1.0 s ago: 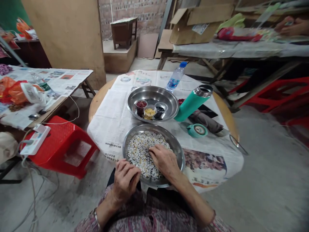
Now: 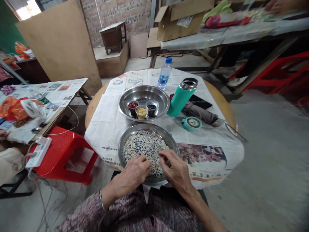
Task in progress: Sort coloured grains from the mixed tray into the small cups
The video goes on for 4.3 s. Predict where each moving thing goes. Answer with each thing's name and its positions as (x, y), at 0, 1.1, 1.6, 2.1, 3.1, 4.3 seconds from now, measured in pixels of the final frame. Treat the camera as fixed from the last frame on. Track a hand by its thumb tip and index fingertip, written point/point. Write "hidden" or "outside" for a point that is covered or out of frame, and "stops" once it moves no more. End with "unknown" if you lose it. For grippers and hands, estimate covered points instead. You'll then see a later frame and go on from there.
left hand: (150, 170)/(150, 171) (140, 144)/(146, 145) (142, 169)/(147, 168) (128, 150)/(135, 145) (137, 154)/(139, 155) (138, 156)/(140, 158)
right hand: (163, 156)/(158, 155) (162, 157)/(158, 154) (160, 156)/(156, 155) (152, 151)/(147, 149) (149, 153)/(146, 154) (148, 144)/(146, 144)

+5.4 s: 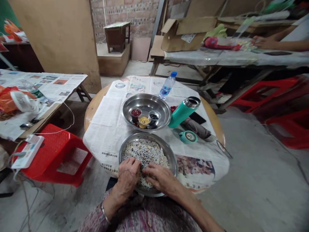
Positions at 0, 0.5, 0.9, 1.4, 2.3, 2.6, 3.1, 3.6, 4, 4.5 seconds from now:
left hand: (138, 164)/(140, 166) (139, 164)/(140, 165) (138, 163)/(141, 162) (137, 162)/(140, 162) (146, 159)/(150, 160) (138, 154)/(139, 150) (150, 159)/(154, 160) (152, 171)/(161, 171) (134, 151)/(139, 154) (148, 162)/(154, 162)
right hand: (147, 175)/(144, 176) (148, 149)/(147, 144) (149, 179)/(144, 177) (145, 156)/(140, 157) (163, 169)/(157, 164) (161, 169)/(155, 165) (165, 170)/(159, 164) (169, 172)/(162, 164) (168, 171)/(162, 164) (167, 172)/(164, 167)

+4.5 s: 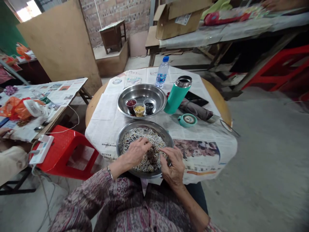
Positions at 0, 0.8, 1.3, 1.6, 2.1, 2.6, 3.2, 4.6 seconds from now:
pinch of yellow grains: hidden hidden hidden hidden hidden (142, 145) (143, 144) (138, 108)
left hand: (144, 148)/(151, 148) (152, 152)/(154, 150) (145, 169)/(148, 162) (152, 152)/(156, 153) (150, 139)/(156, 139) (138, 144)/(142, 144) (142, 142)/(141, 143) (139, 107)/(140, 110)

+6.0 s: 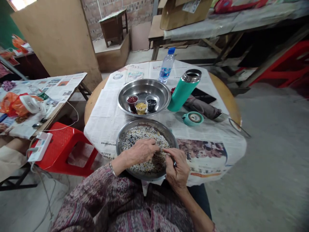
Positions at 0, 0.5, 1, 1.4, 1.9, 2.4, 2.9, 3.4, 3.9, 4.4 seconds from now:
left hand: (153, 151)/(155, 153) (147, 161)/(151, 160) (151, 153)/(154, 148) (129, 151)/(132, 152) (131, 151)/(135, 151) (122, 151)/(125, 144) (123, 154)/(127, 149) (126, 152)/(132, 149) (125, 154)/(135, 146) (126, 157)/(137, 151)
right hand: (168, 155)/(163, 151) (167, 156)/(162, 151) (167, 156)/(162, 151) (167, 155)/(162, 152) (141, 155)/(137, 147) (129, 151)/(125, 151) (145, 157)/(142, 154) (158, 141)/(153, 139) (149, 154)/(147, 156) (143, 138)/(142, 140)

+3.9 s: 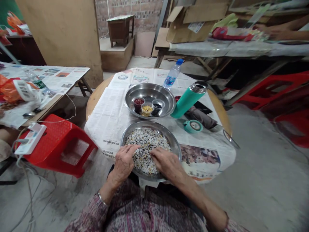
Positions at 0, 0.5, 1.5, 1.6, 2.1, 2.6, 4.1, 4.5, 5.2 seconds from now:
left hand: (129, 153)/(141, 146) (130, 156)/(142, 151) (137, 155)/(142, 155) (138, 155)/(143, 155) (136, 105)/(140, 104) (136, 100)/(138, 102) (150, 150)/(152, 152) (138, 149)/(142, 150) (146, 156)/(146, 158)
right hand: (152, 155)/(149, 157) (150, 139)/(147, 140) (147, 106)/(145, 108) (147, 107)/(145, 109) (150, 148)/(145, 149) (158, 152)/(152, 149) (161, 152)/(155, 150) (160, 136)/(154, 137) (157, 103)/(156, 105)

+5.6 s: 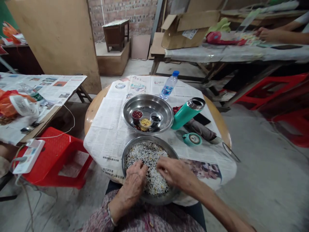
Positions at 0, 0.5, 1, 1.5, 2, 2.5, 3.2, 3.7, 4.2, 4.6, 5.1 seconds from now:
left hand: (144, 172)/(146, 173) (140, 166)/(144, 157) (148, 187)/(150, 184) (144, 162)/(149, 161) (137, 116)/(139, 116) (137, 113)/(139, 116) (141, 167)/(145, 167) (141, 170)/(147, 170) (145, 174)/(149, 174) (143, 173)/(147, 172) (141, 169)/(145, 170)
right hand: (160, 167)/(159, 172) (153, 155)/(151, 152) (159, 180)/(155, 181) (163, 169)/(156, 167) (165, 169)/(158, 166) (165, 169)/(158, 165) (160, 168)/(157, 164) (162, 165)/(156, 163) (147, 121)/(145, 121) (145, 120)/(144, 121) (149, 180)/(147, 182)

